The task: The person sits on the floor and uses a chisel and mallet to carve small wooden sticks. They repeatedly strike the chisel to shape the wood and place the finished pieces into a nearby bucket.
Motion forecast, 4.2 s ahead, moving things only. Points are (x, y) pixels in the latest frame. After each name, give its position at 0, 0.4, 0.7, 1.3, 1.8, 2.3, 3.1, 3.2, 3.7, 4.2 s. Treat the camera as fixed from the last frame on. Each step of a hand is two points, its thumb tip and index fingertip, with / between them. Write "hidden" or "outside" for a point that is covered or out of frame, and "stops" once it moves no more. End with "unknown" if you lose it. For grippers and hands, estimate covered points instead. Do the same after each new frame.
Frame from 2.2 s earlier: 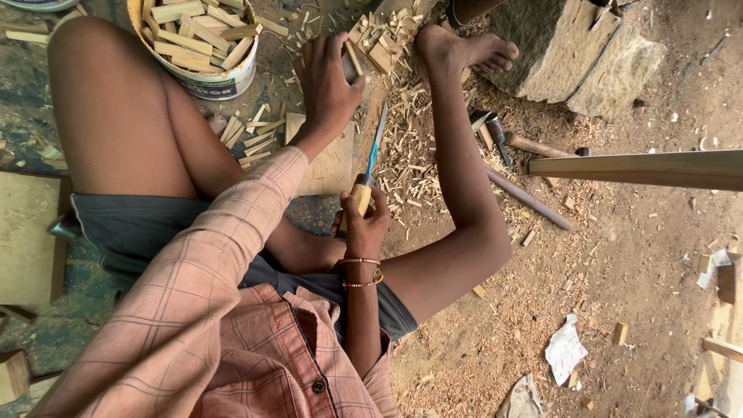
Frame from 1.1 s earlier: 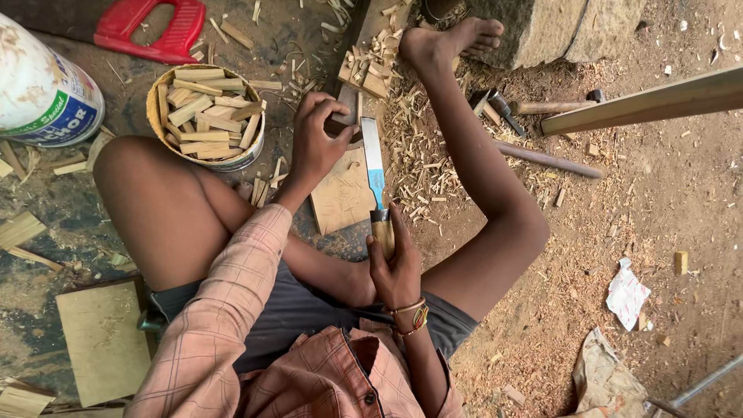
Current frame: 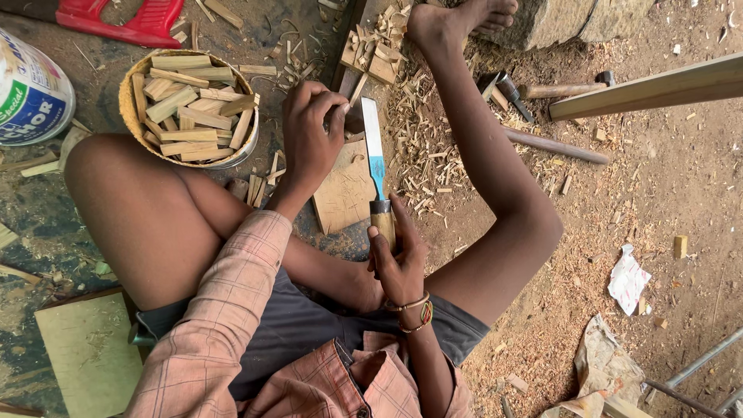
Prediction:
chisel with blue blade and wooden handle: (380, 192) (373, 194) (374, 192) (367, 170) (361, 164) (352, 172) (370, 186) (369, 185) (370, 178) (357, 159)
thin wooden stick: (358, 89) (357, 85) (357, 81) hidden hidden hidden (349, 79) (349, 80) (350, 72) hidden
left hand: (343, 109)/(340, 104) (347, 109)/(343, 103) (349, 106)/(340, 100) (348, 107)/(326, 99) (341, 112)/(329, 91) (332, 115)/(315, 100) (342, 107)/(336, 102) (338, 105)/(333, 101) (339, 103)/(332, 98) (334, 106)/(328, 103)
right hand: (371, 230)/(392, 194) (368, 231)/(391, 196) (370, 234)/(393, 192) (360, 216)/(385, 175) (352, 206)/(375, 169) (331, 215)/(369, 175) (367, 224)/(384, 187) (365, 225)/(381, 187) (367, 217)/(381, 180) (351, 194)/(366, 162)

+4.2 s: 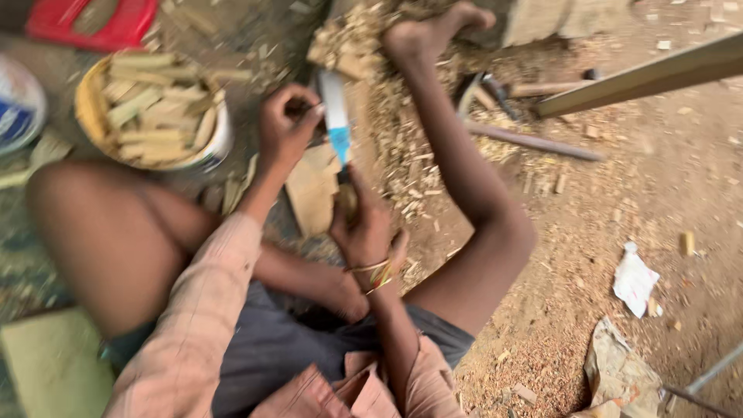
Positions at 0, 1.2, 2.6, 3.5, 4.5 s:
chisel with blue blade and wooden handle: (342, 159) (351, 186) (347, 185) (337, 180) (355, 185)
right hand: (338, 194)/(351, 161) (351, 216)/(369, 193) (342, 218)/(361, 196) (331, 207)/(347, 190) (352, 215)/(367, 190)

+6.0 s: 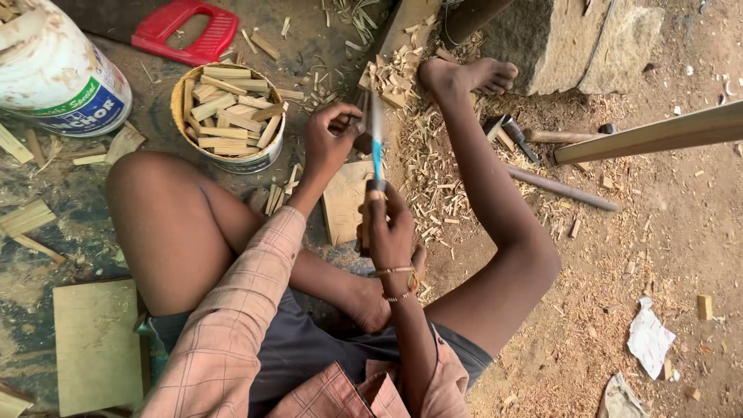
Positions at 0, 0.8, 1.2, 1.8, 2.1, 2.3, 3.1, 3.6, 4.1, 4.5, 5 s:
chisel with blue blade and wooden handle: (377, 172) (393, 189) (388, 187) (392, 183) (384, 176) (387, 170) (390, 183) (390, 178) (383, 173) (403, 189) (394, 199)
thin wooden stick: (365, 109) (363, 106) (373, 116) (372, 128) (373, 125) (374, 123) (377, 115) (375, 114) (374, 114) (373, 114) (373, 119)
right hand: (373, 196)/(385, 181) (389, 213)/(400, 196) (383, 211)/(398, 194) (387, 205)/(405, 187) (377, 194)/(395, 179) (381, 195)/(397, 181) (386, 203)/(403, 185) (386, 198)/(404, 180) (376, 194)/(395, 176) (401, 211)/(407, 195) (391, 220)/(401, 195)

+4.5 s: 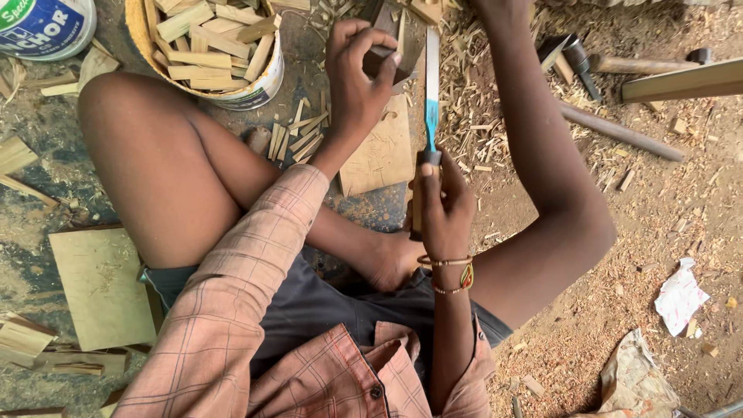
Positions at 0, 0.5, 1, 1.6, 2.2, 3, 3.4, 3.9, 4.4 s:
chisel with blue blade and wooden handle: (431, 139) (418, 154) (414, 145) (417, 123) (414, 139) (412, 125) (415, 141) (411, 132) (414, 150)
left hand: (395, 56)/(387, 45) (393, 67)/(381, 61) (390, 62)/(379, 58) (389, 61)/(378, 59) (394, 58)/(383, 60) (395, 58)/(383, 59) (396, 57)/(383, 58) stops
right hand: (426, 167)/(435, 145) (412, 178)/(428, 149) (408, 178)/(418, 142) (404, 155)/(417, 114) (405, 171)/(417, 128) (400, 156)/(414, 119) (408, 171)/(417, 133) (399, 163)/(410, 122) (403, 179)/(417, 140)

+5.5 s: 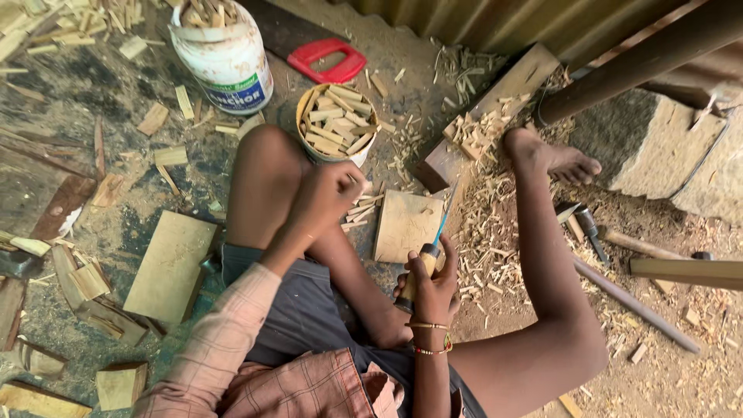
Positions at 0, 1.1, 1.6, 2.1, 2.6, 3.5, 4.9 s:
chisel with blue blade and wooden handle: (437, 238) (435, 243) (438, 238) (482, 221) (540, 134) (513, 125) (502, 120)
small flat wooden piece: hidden hidden (320, 103) (416, 116) (460, 147) (459, 149) (455, 151)
left hand: (357, 184)/(358, 181) (316, 104)/(323, 96) (321, 106)/(320, 96) (411, 111)/(416, 96) (450, 150)/(459, 141) stops
right hand: (412, 257)/(438, 235) (415, 265)/(438, 241) (417, 259)/(440, 237) (521, 267)/(483, 239) (548, 142)/(578, 111) (549, 93)/(559, 96) (538, 86)/(542, 89)

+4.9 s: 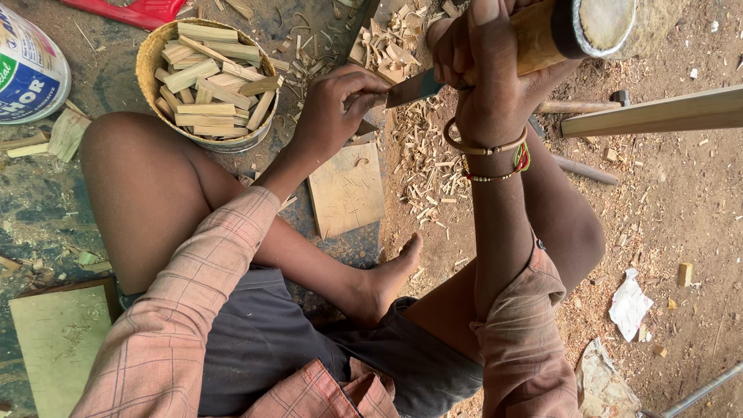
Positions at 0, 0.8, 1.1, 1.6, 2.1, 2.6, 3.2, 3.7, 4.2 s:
chisel with blue blade and wooden handle: (447, 75) (440, 75) (447, 73) (424, 75) (478, 79) (478, 71) (464, 64) (451, 62) (477, 62)
left hand: (380, 98)/(385, 89) (369, 100)/(377, 87) (370, 102)/(378, 89) (369, 100)/(379, 89) (375, 101)/(382, 86) (366, 95)/(374, 88) (377, 93)/(391, 78) stops
right hand: (490, 15)/(495, 14) (448, 5)/(465, 13) (475, 20)/(488, 23) (434, 21)/(455, 8) (526, 33)/(534, 33) (522, 24)/(530, 24) (513, 21)/(486, 59) (485, 24)/(475, 47) (535, 22)/(503, 58)

